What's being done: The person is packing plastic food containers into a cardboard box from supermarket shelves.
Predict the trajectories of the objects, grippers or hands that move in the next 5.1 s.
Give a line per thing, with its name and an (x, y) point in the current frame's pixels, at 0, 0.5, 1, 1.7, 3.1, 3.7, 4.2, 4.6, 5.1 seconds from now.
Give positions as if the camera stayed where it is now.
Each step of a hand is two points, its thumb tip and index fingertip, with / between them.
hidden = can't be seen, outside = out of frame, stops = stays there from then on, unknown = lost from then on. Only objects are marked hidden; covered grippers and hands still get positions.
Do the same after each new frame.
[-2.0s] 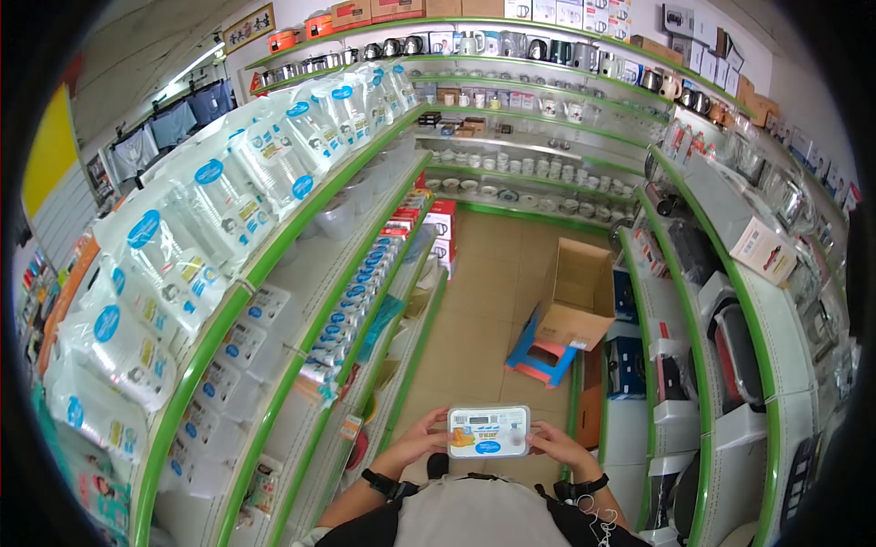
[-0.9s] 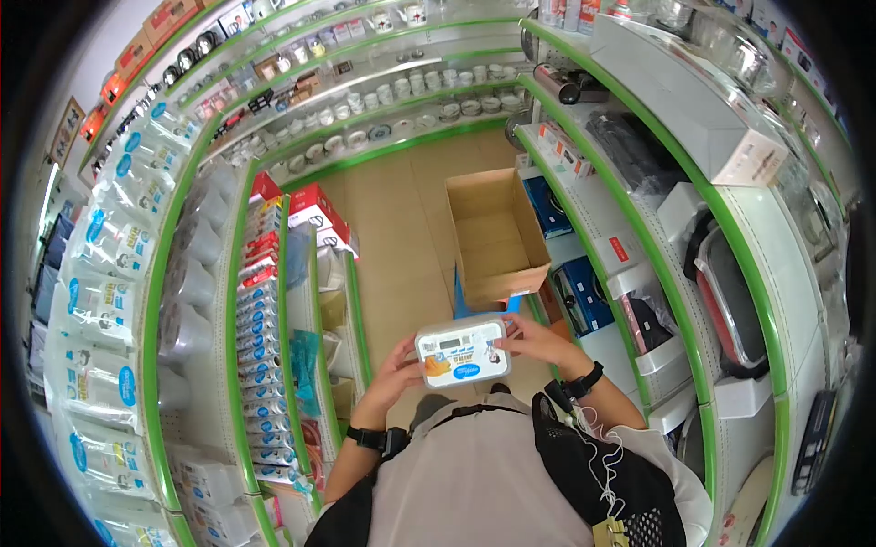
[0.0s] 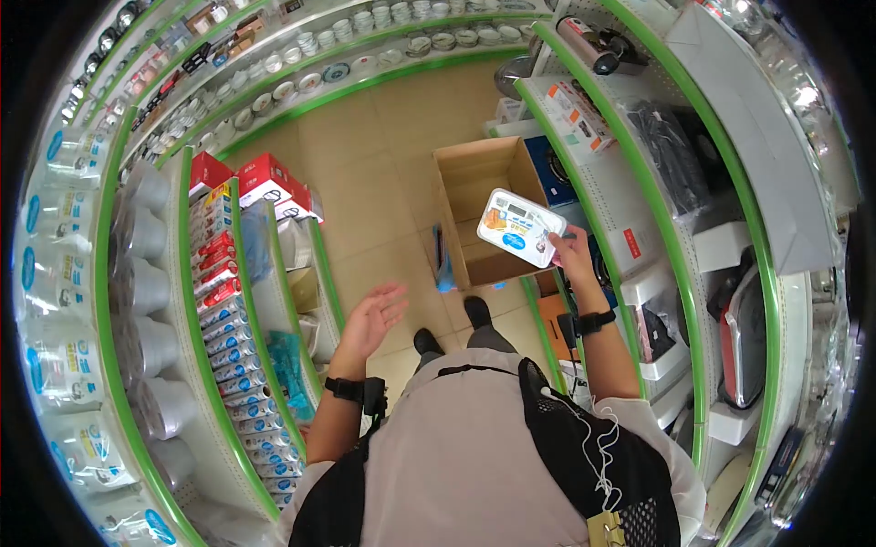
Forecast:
pack of clear plastic food containers: (521, 227) (490, 251) (486, 265) stops
left hand: (379, 297)/(393, 286) (376, 305)/(382, 296) (385, 411)/(383, 395) outside outside outside outside outside outside
right hand: (548, 233)/(561, 223) (507, 237)/(509, 235) (487, 229)/(487, 223) (441, 509)/(426, 507) outside outside outside outside outside

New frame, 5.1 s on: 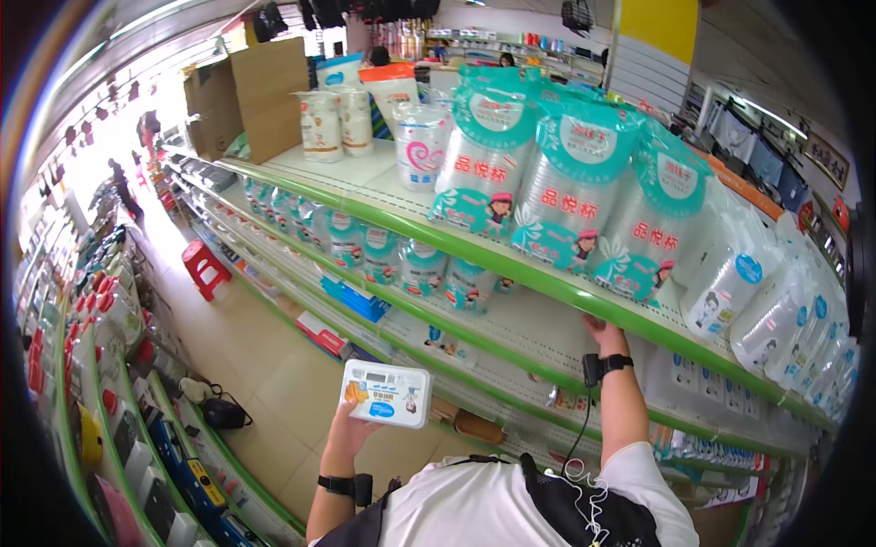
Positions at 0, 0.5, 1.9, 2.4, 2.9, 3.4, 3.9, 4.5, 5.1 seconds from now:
pack of clear plastic food containers: (385, 394) (402, 401) outside outside outside hidden hidden hidden hidden
pack of clear plastic food containers: hidden (589, 331) outside outside hidden hidden hidden outside outside
left hand: (355, 397)/(367, 383) (370, 399)/(381, 385) (686, 539)/(682, 537) outside (754, 534)/(751, 533) unknown
right hand: (610, 295)/(602, 296) (617, 340)/(604, 337) outside unknown

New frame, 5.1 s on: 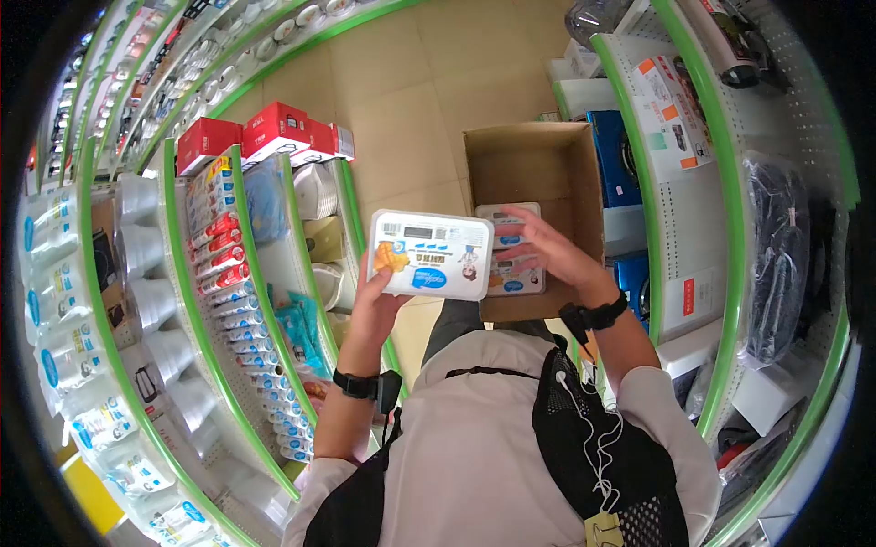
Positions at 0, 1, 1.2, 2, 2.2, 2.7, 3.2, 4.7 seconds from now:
pack of clear plastic food containers: (430, 254) (509, 178) (501, 175) (522, 191) stops
left hand: (385, 264)/(393, 241) (477, 241)/(471, 220) (481, 231)/(477, 214) (347, 376)/(347, 349) (324, 475)/(315, 457) outside outside outside
right hand: (520, 222)/(506, 209) (531, 166)/(538, 158) (524, 163)/(528, 160) (580, 256)/(566, 231) (509, 322)/(495, 297) (362, 530)/(355, 522) outside outside

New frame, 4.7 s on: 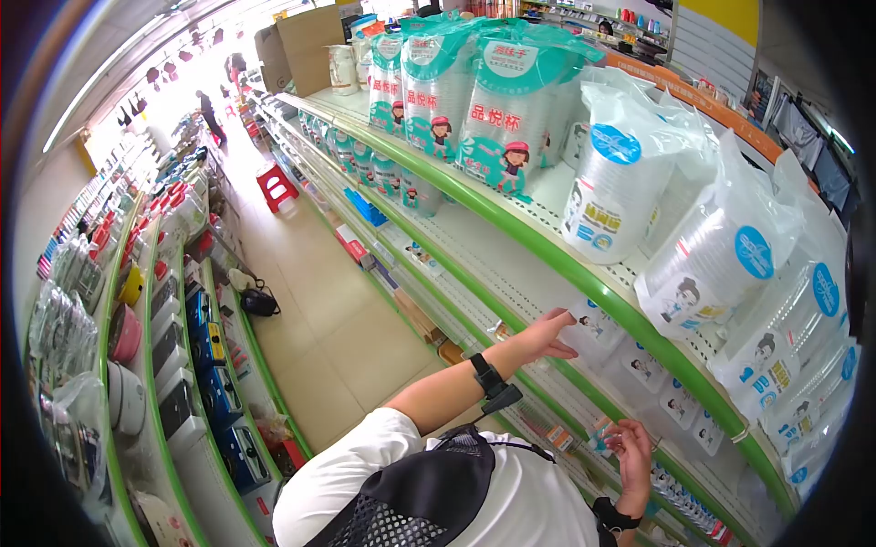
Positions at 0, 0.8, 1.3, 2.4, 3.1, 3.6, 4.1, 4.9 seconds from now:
pack of clear plastic food containers: (593, 331) (556, 355) (560, 487) outside outside outside outside outside
pack of clear plastic food containers: (639, 369) (639, 369) (639, 369) (585, 518) outside outside outside hidden
left hand: (572, 315)/(570, 309) (511, 330)/(540, 313) (628, 307)/(628, 304) (579, 535)/(597, 520) outside outside unknown
right hand: (626, 428)/(622, 420) (568, 357)/(584, 346) (569, 493)/(582, 487) outside outside unknown

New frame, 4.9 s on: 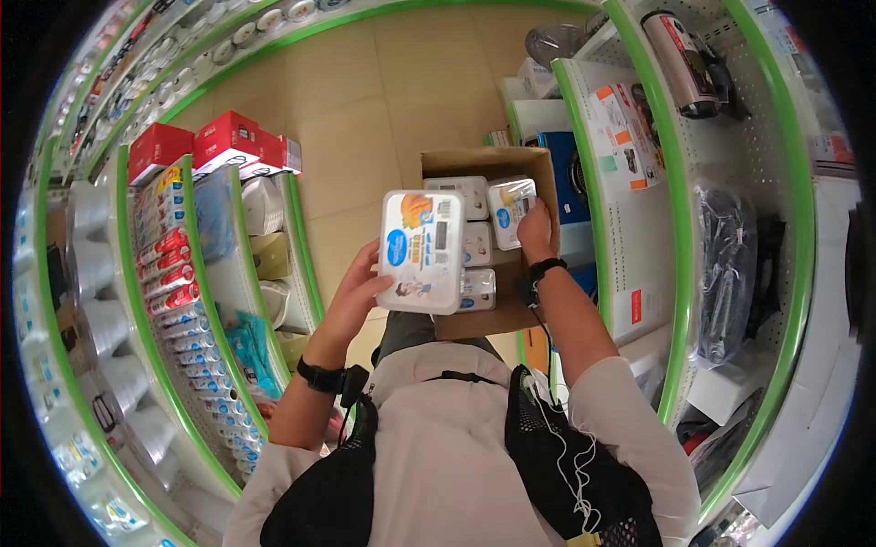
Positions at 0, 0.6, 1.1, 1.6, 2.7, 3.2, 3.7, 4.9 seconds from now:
pack of clear plastic food containers: (422, 250) (444, 219) (464, 258) (522, 269) (535, 283) stops
left hand: (390, 275)/(389, 236) (418, 238)/(418, 203) (457, 283)/(443, 240) (513, 288)/(501, 258) (495, 304)/(493, 293) (321, 465)/(321, 450) outside outside
right hand: (526, 209)/(537, 195) (525, 234)/(537, 208) (518, 269)/(510, 256) (548, 286)/(552, 269) (571, 356)/(573, 341) (533, 425)/(530, 417) outside outside

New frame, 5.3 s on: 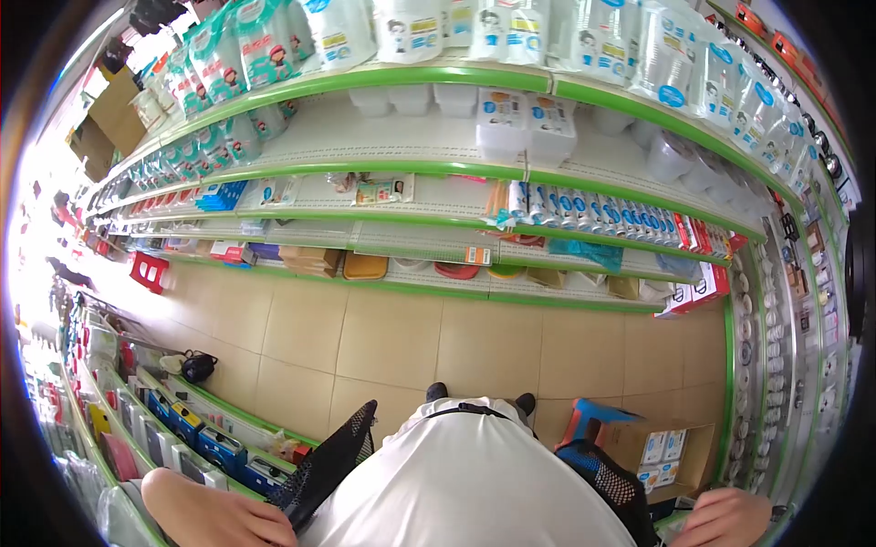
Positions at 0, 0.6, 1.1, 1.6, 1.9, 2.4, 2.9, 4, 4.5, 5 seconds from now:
left hand: outside (168, 504)/(164, 505) (162, 407)/(148, 429) (214, 248)/(247, 253) (295, 249)/(301, 264) (281, 278)/(283, 286) (271, 247)/(269, 256) (230, 284)/(239, 295) (217, 275)/(227, 287) (205, 279)/(217, 292)
right hand: outside outside (723, 436)/(712, 449) (549, 276)/(529, 272) (395, 287)/(392, 289) (361, 300)/(364, 301) (353, 281)/(358, 286) (401, 389)/(392, 390) (391, 370)/(383, 364) (402, 361)/(401, 369)

